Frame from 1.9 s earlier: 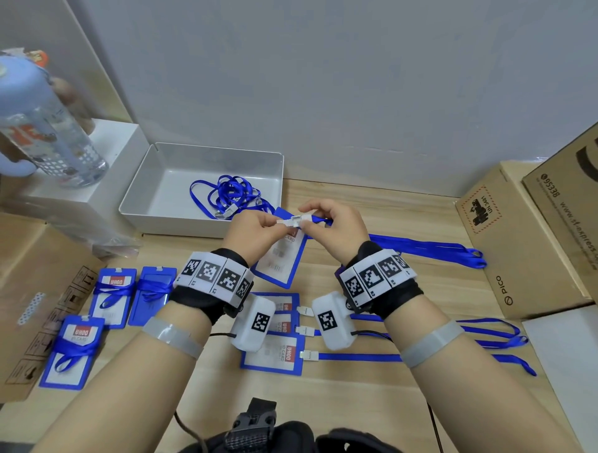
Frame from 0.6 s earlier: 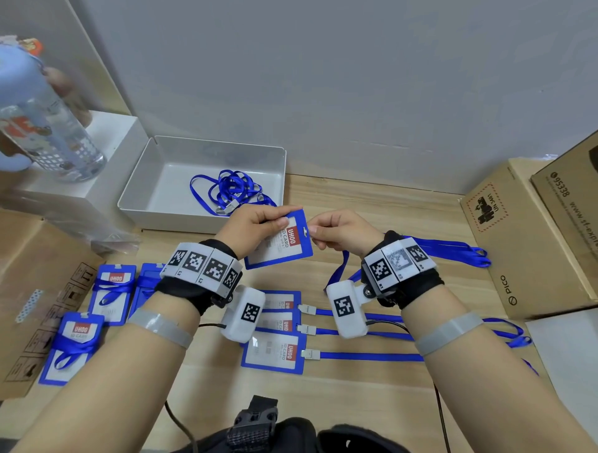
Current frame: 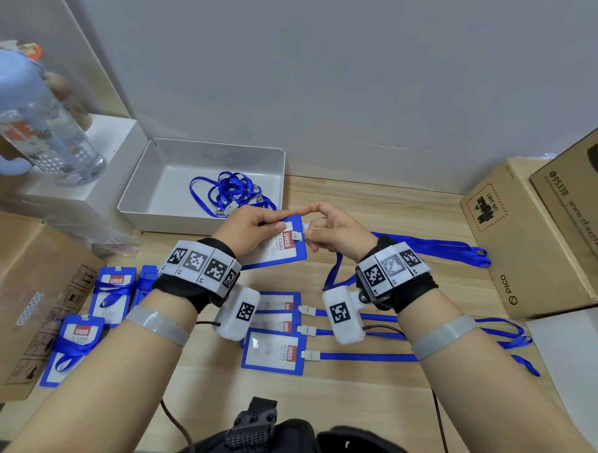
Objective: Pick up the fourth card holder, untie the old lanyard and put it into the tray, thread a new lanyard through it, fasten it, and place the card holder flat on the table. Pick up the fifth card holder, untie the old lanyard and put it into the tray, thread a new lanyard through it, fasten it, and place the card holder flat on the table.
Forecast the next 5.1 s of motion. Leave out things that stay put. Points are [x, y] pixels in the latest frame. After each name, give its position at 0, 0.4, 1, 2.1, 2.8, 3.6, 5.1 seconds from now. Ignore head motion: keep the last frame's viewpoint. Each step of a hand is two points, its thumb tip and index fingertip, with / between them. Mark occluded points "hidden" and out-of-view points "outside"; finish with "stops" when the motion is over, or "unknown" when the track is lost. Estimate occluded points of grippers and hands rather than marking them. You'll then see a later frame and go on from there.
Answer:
blue card holder: [276, 243] [281, 242] [277, 240] [211, 239] [220, 313] [246, 363] [270, 372]
blue lanyard with white clip: [335, 266] [340, 267] [341, 267] [359, 254] [397, 337] [426, 399] [437, 375]
left hand: [286, 221]/[296, 203] [291, 219]/[301, 204] [289, 221]/[299, 208] [198, 236]/[196, 239] [213, 311]/[213, 312] [236, 365]/[238, 372] [106, 321]/[97, 308]
right hand: [304, 229]/[297, 214] [300, 220]/[297, 213] [305, 231]/[296, 214] [421, 229]/[391, 233] [489, 331]/[478, 317] [512, 378]/[513, 363] [204, 306]/[197, 299]

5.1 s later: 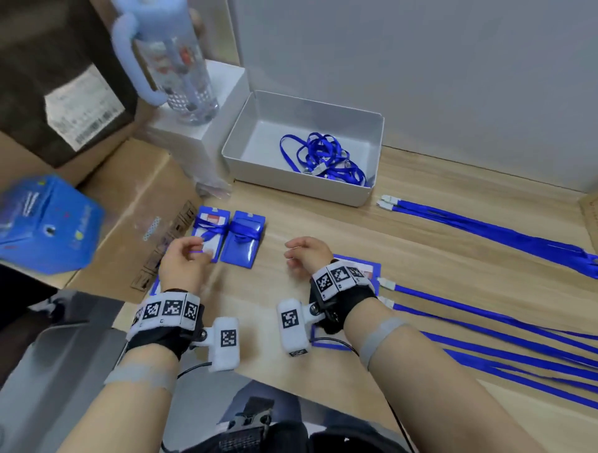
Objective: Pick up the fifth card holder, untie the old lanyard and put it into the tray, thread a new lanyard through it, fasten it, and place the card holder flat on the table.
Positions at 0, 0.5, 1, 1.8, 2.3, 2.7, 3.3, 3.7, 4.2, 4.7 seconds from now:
blue card holder: [243, 239] [242, 239] [277, 224] [314, 212] [318, 212] [331, 211] [344, 216] [344, 217] [335, 209] [337, 199]
blue lanyard with white clip: [244, 233] [244, 230] [281, 216] [363, 183] [398, 186] [373, 181] [377, 184] [369, 176] [370, 203] [370, 191]
left hand: [207, 252]/[201, 240] [216, 240]/[217, 219] [272, 224]/[276, 213] [320, 193]/[309, 206] [320, 208]/[341, 188] [342, 196]/[344, 159] [350, 205]/[364, 161] [347, 203]/[365, 156] [338, 201]/[365, 149] [339, 192]/[346, 179]
right hand: [291, 257]/[288, 249] [262, 238]/[258, 224] [299, 220]/[296, 209] [405, 156]/[401, 157] [457, 134]/[465, 134] [381, 165]/[376, 153] [352, 174]/[356, 169] [353, 174]/[357, 171] [362, 160]/[358, 156] [356, 162]/[365, 154]

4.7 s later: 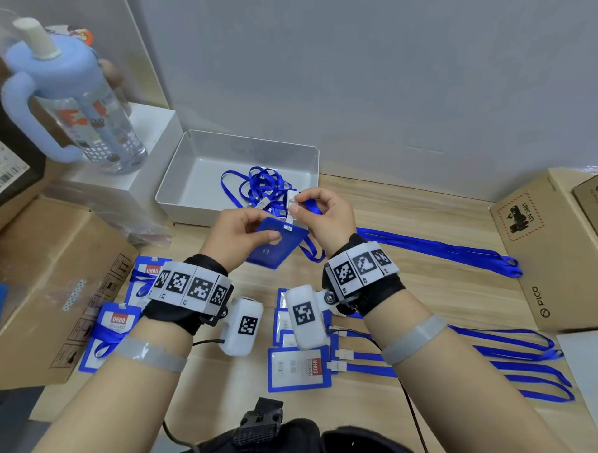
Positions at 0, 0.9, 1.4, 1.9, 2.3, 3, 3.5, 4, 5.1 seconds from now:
blue card holder: [277, 243] [250, 231] [254, 237] [277, 235] [279, 238] [306, 240] [300, 240] [299, 241] [301, 233]
blue lanyard with white clip: [309, 229] [277, 165] [273, 191] [273, 191] [273, 191] hidden hidden hidden hidden
blue lanyard with white clip: [425, 248] [425, 248] [425, 248] [421, 242] [421, 240] [368, 242] [357, 256] [355, 258] [359, 261]
left hand: [278, 235]/[281, 223] [252, 222]/[242, 207] [253, 228]/[244, 217] [274, 224]/[271, 217] [276, 227]/[275, 220] [308, 201]/[316, 217] [313, 211]/[310, 231] [297, 214]/[305, 228] [298, 212]/[311, 196]
right hand: [290, 206]/[296, 199] [278, 142]/[276, 133] [339, 206]/[330, 200] [346, 238]/[337, 227] [342, 239]/[343, 236] [334, 203]/[327, 189] [322, 211]/[317, 198] [317, 212]/[314, 202] [337, 215]/[336, 209]

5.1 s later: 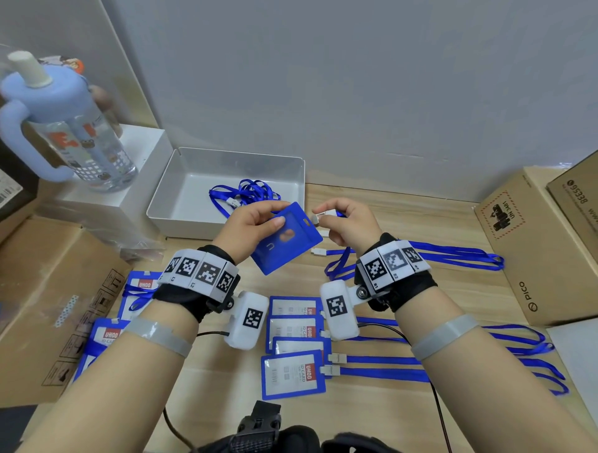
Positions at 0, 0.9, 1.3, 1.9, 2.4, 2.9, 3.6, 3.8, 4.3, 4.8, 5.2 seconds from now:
blue card holder: [285, 238] [286, 241] [286, 243] [284, 246] [288, 231] [288, 233] [270, 234] [263, 247] [249, 292] [261, 370] [276, 378]
blue lanyard with white clip: [341, 262] [335, 263] [335, 263] [335, 265] [342, 266] [346, 268] [383, 240] [397, 257] [385, 293] [407, 365] [414, 377]
left hand: [281, 218]/[292, 202] [283, 220]/[292, 201] [284, 222]/[293, 202] [285, 224]/[295, 210] [276, 226]/[273, 218] [277, 228]/[273, 218] [254, 222]/[260, 224] [245, 233]/[253, 239] [234, 285]/[238, 299] [252, 355]/[255, 371] [273, 368]/[260, 375]
right hand: [319, 220]/[317, 214] [312, 215]/[317, 215] [303, 215]/[308, 217] [315, 218]/[310, 213] [337, 203]/[322, 207] [325, 223]/[325, 212] [406, 243]/[394, 234] [462, 253]/[423, 254] [489, 315]/[477, 299] [535, 373]/[536, 365] [548, 401]/[544, 383]

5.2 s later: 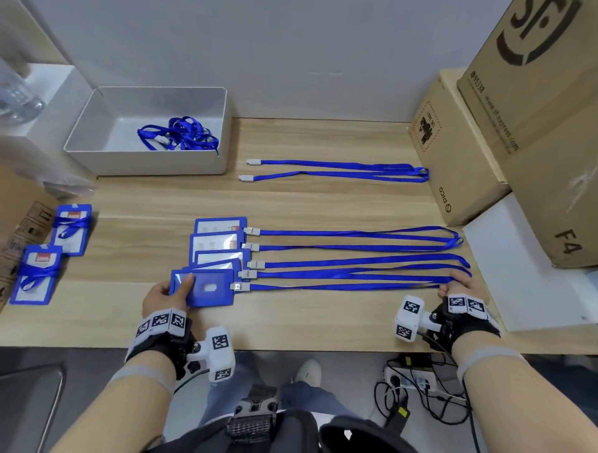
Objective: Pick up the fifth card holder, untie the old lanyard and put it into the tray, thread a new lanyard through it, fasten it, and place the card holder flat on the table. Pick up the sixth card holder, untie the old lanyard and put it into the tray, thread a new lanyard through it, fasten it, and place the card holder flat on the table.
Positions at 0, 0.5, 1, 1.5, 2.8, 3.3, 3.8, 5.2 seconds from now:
blue card holder: [203, 288] [209, 291] [212, 299] stops
blue lanyard with white clip: [346, 287] [350, 290] [305, 279] stops
blue card holder: [36, 275] [36, 275] [36, 275] [47, 269] [177, 144] [160, 158] [157, 154] [160, 159]
blue lanyard with white clip: [36, 274] [36, 274] [36, 274] [46, 272] [178, 132] [228, 122] [195, 139] [172, 99]
left hand: [191, 274]/[184, 284] [195, 279]/[189, 294] [128, 255]/[119, 249] [39, 277]/[24, 272] [168, 133]/[167, 138] [158, 147]/[154, 145] [159, 149]/[152, 103] [161, 152]/[157, 93]
right hand: [451, 285]/[451, 272] [453, 277]/[465, 268] [277, 236]/[268, 229] [93, 242]/[80, 236] [205, 120]/[201, 123] [262, 70]/[253, 73] [203, 117]/[194, 103] [151, 118]/[151, 109]

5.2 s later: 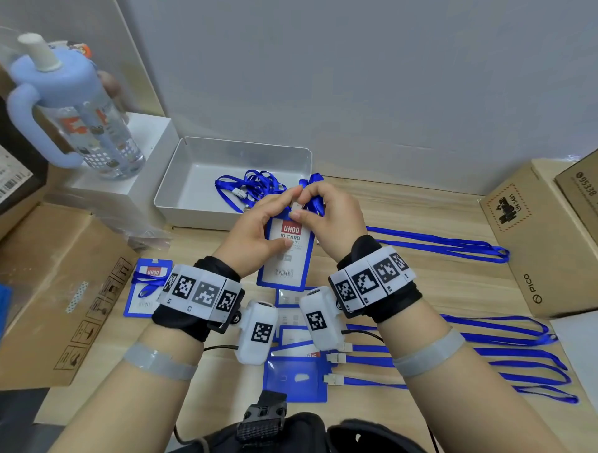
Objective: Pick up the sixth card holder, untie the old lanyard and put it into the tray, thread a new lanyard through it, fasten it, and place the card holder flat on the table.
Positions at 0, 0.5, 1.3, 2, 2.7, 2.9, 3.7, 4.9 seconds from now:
blue card holder: [288, 248] [286, 243] [273, 228] [262, 228] [275, 228] [290, 221] [311, 230] [313, 230]
blue lanyard with white clip: [314, 191] [315, 206] [314, 218] [262, 185] [262, 185] hidden hidden hidden
blue lanyard with white clip: [420, 236] [420, 236] [420, 236] [409, 221] [414, 221] [385, 236] [370, 255] [375, 253]
left hand: [292, 242]/[301, 185] [290, 240]/[305, 186] [270, 218]/[273, 211] [259, 218]/[260, 211] [274, 214]/[265, 189] [291, 206]/[292, 185] [322, 206]/[320, 210] [314, 215]/[317, 197]
right hand: [289, 208]/[299, 204] [293, 197]/[307, 199] [308, 182]/[311, 189] [341, 226]/[330, 219] [339, 221]/[338, 227] [353, 203]/[350, 211] [331, 206]/[329, 214] [341, 200]/[341, 204]

